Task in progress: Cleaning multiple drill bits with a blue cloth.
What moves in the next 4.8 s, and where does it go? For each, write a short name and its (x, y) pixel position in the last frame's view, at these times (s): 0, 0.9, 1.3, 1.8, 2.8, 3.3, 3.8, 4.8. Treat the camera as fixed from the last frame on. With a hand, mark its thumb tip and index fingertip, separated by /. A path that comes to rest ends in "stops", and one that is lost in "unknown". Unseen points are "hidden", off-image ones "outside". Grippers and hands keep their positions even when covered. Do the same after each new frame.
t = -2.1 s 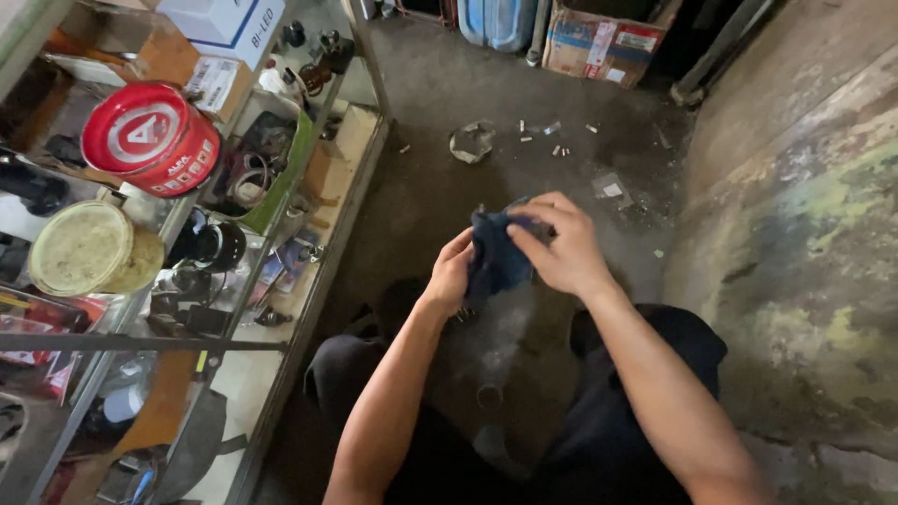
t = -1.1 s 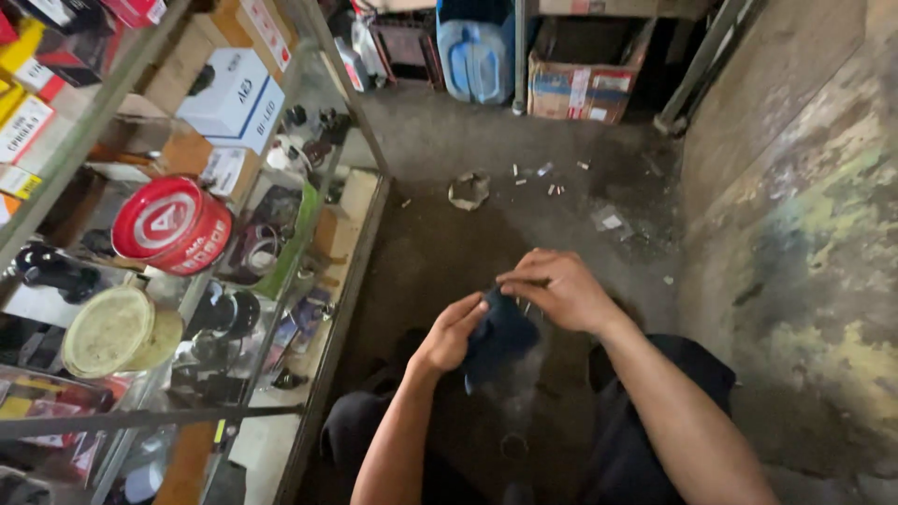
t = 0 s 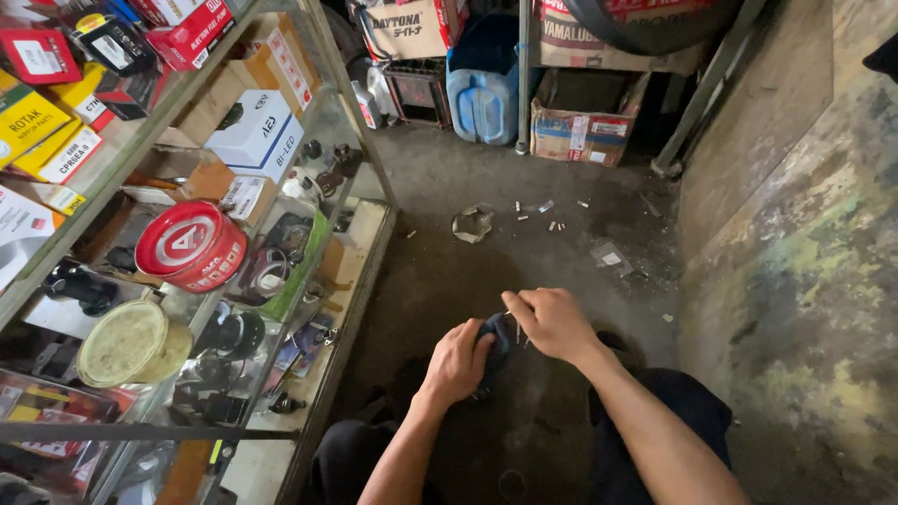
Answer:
blue cloth: (495, 346) (492, 356) (495, 357) (501, 360) (509, 369) (482, 328) (477, 327) (471, 323)
metal drill bit: (499, 307) (503, 300) (498, 302) (495, 304) (495, 304) (450, 297) (446, 301) (442, 304)
left hand: (488, 338)/(483, 326) (472, 325)/(484, 328) (476, 328)/(484, 324) (478, 330)/(489, 327) (494, 334)/(507, 334) (464, 321)/(473, 307) (461, 317)/(466, 311) (449, 315)/(457, 307)
right hand: (507, 296)/(523, 311) (514, 287)/(508, 290) (506, 288)/(500, 299) (504, 286)/(497, 294) (495, 309)/(495, 279) (492, 334)/(484, 308) (489, 332)/(483, 314) (479, 333)/(480, 324)

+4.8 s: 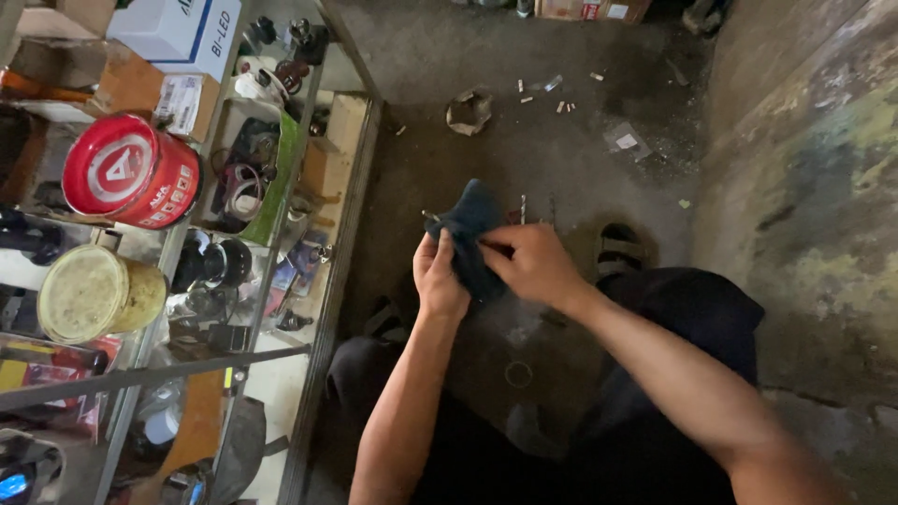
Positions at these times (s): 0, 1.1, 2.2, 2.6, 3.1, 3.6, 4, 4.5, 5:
blue cloth: (471, 238) (462, 237) (449, 235) (449, 237) (440, 235) (458, 239) (464, 240) (490, 248) (493, 268)
metal drill bit: (438, 220) (469, 245) (466, 241) (462, 244) (455, 246) (464, 240) (444, 218) (474, 223) (557, 179)
left hand: (446, 231)/(455, 222) (434, 232)/(442, 225) (418, 228)/(428, 220) (417, 227)/(430, 224) (408, 227)/(423, 226) (422, 231)/(443, 223) (438, 228)/(454, 226) (475, 243)/(480, 240) (473, 240)/(485, 242)
right hand: (481, 251)/(481, 241) (480, 259)/(483, 245) (474, 255)/(485, 245) (475, 253)/(472, 260) (467, 252)/(466, 269) (472, 247)/(472, 250) (476, 242)/(472, 261) (507, 216)/(505, 215) (593, 142)/(574, 163)

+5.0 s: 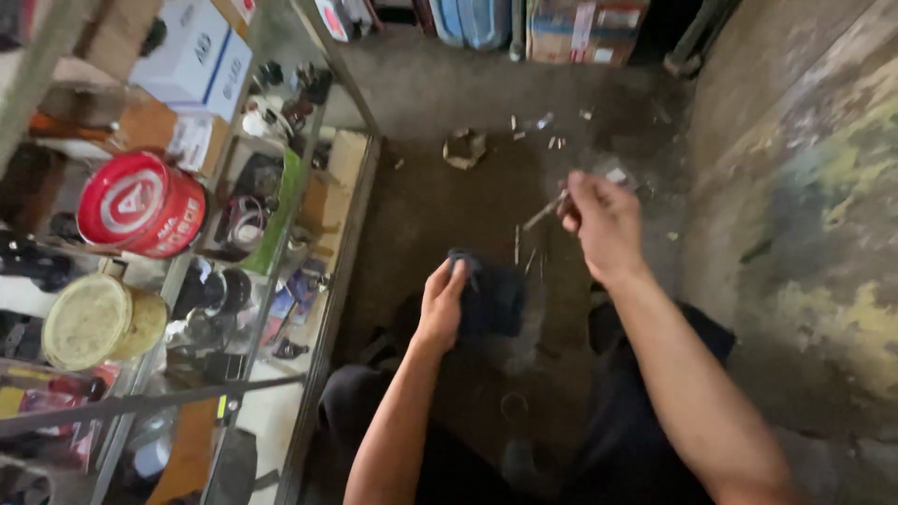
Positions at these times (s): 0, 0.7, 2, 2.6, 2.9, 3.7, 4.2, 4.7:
blue cloth: (487, 295) (483, 257) (483, 245) (468, 255) (459, 255) (439, 257) (470, 263) (489, 285)
metal drill bit: (546, 210) (492, 275) (480, 243) (481, 259) (464, 264) (445, 253) (446, 236) (490, 253)
left hand: (467, 268)/(479, 269) (450, 241)/(474, 239) (458, 235)/(464, 218) (450, 243)/(456, 230) (431, 244)/(441, 230) (408, 246)/(409, 235) (448, 251)/(453, 235) (481, 273)/(483, 253)
right hand: (578, 176)/(561, 195) (482, 280)/(488, 277) (490, 250)/(491, 248) (487, 264)/(488, 253) (470, 269)/(469, 281) (465, 271)/(463, 260) (474, 281)/(478, 271) (493, 259)/(489, 249)

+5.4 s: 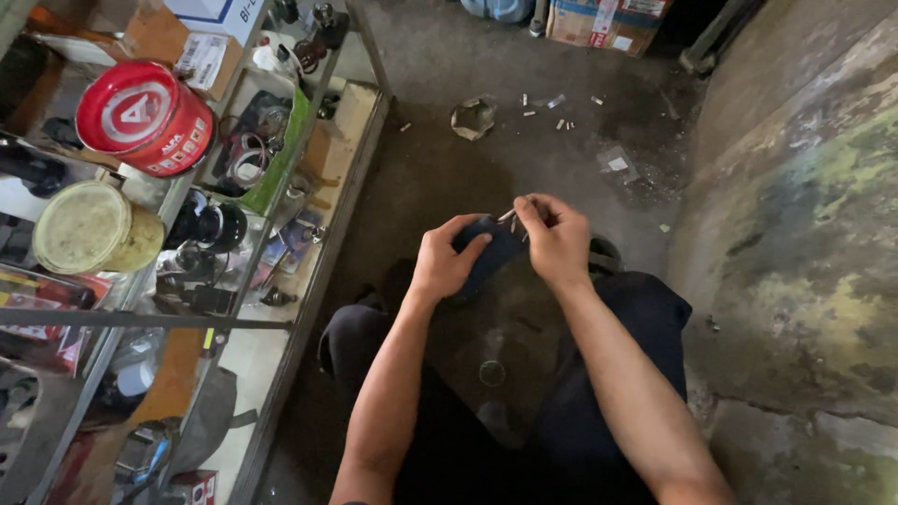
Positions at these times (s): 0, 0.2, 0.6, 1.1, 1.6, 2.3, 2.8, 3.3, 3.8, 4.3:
blue cloth: (491, 251) (473, 251) (457, 230) (487, 239) (477, 241) (473, 244) (483, 248) (479, 248) (480, 248) (474, 252)
metal drill bit: (509, 215) (556, 187) (490, 194) (463, 211) (469, 214) (457, 221) (464, 226) (466, 231) (469, 239) (466, 242)
left hand: (487, 238)/(486, 216) (466, 228)/(461, 213) (423, 208)/(461, 194) (474, 230)/(484, 217) (453, 222)/(478, 199) (448, 236)/(466, 214) (464, 237)/(477, 224) (455, 238)/(473, 224) (458, 239)/(475, 230) (449, 242)/(469, 231)
right hand: (521, 203)/(519, 205) (577, 179)/(575, 187) (521, 208)/(520, 202) (494, 223)/(500, 217) (492, 229)/(498, 220) (480, 248)/(486, 235) (491, 250)/(487, 254) (492, 255)/(489, 247) (492, 259)/(492, 244) (489, 263)/(484, 266)

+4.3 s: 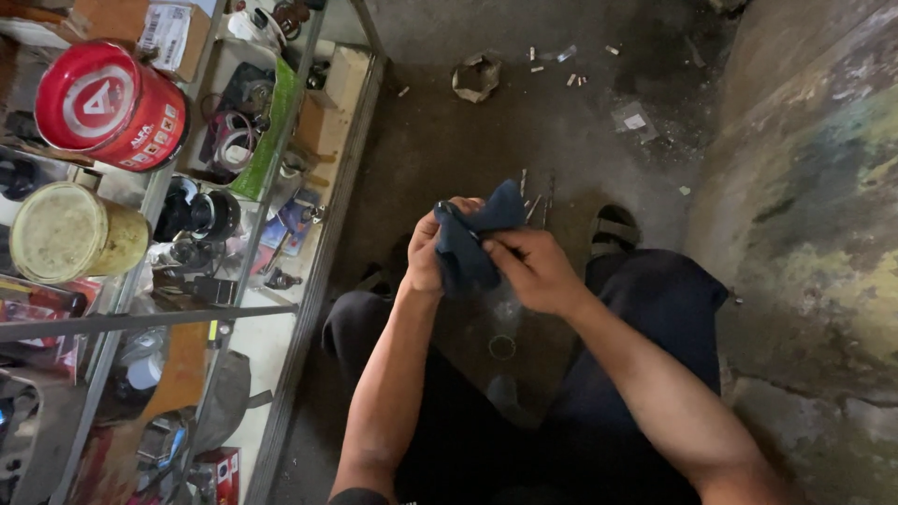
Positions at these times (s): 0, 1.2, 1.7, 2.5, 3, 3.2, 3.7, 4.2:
blue cloth: (473, 236) (413, 209) (474, 225) (470, 224) (464, 215) (481, 213) (486, 212) (470, 209)
metal drill bit: (464, 224) (469, 213) (481, 203) (484, 228) (472, 189) (483, 189) (468, 180) (486, 225)
left hand: (445, 227)/(468, 213) (381, 194)/(402, 183) (450, 199)/(463, 182) (449, 198)/(434, 189) (422, 191)/(457, 185) (447, 195)/(474, 188) (474, 204)/(480, 206) (444, 199)/(461, 197)
right hand: (490, 247)/(485, 249) (490, 244)/(488, 238) (502, 225)/(487, 246) (491, 228)/(487, 259) (487, 217)/(481, 232) (490, 215)/(491, 217) (500, 227)/(508, 222) (489, 234)/(505, 235)

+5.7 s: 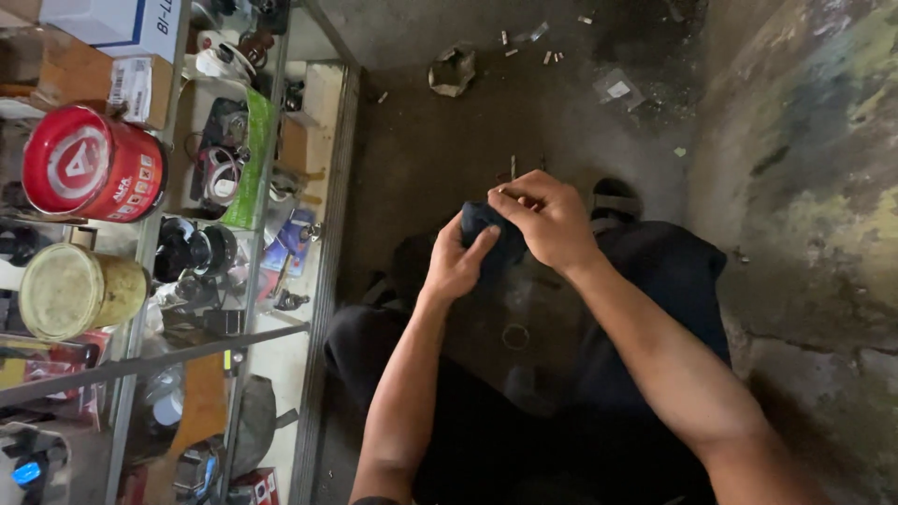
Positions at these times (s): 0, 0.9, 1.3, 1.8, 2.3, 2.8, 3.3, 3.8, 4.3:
blue cloth: (492, 238) (496, 238) (498, 242) (458, 213) (470, 230) (484, 230) (489, 230) (486, 229) (477, 249)
metal drill bit: (505, 192) (507, 174) (505, 189) (527, 172) (485, 181) (460, 187) (472, 190) (468, 199) (444, 207)
left hand: (497, 230)/(496, 218) (490, 227)/(496, 213) (487, 236)/(488, 223) (403, 197)/(458, 180) (427, 201)/(473, 184) (464, 212)/(476, 195) (464, 215)/(472, 194) (475, 221)/(475, 196) (452, 236)/(462, 209)
right hand: (494, 197)/(495, 197) (503, 187)/(491, 189) (515, 179)/(499, 190) (542, 159)/(524, 160) (482, 202)/(486, 179) (487, 226)/(474, 204) (498, 216)/(491, 196) (494, 224)/(493, 204) (482, 248)/(477, 236)

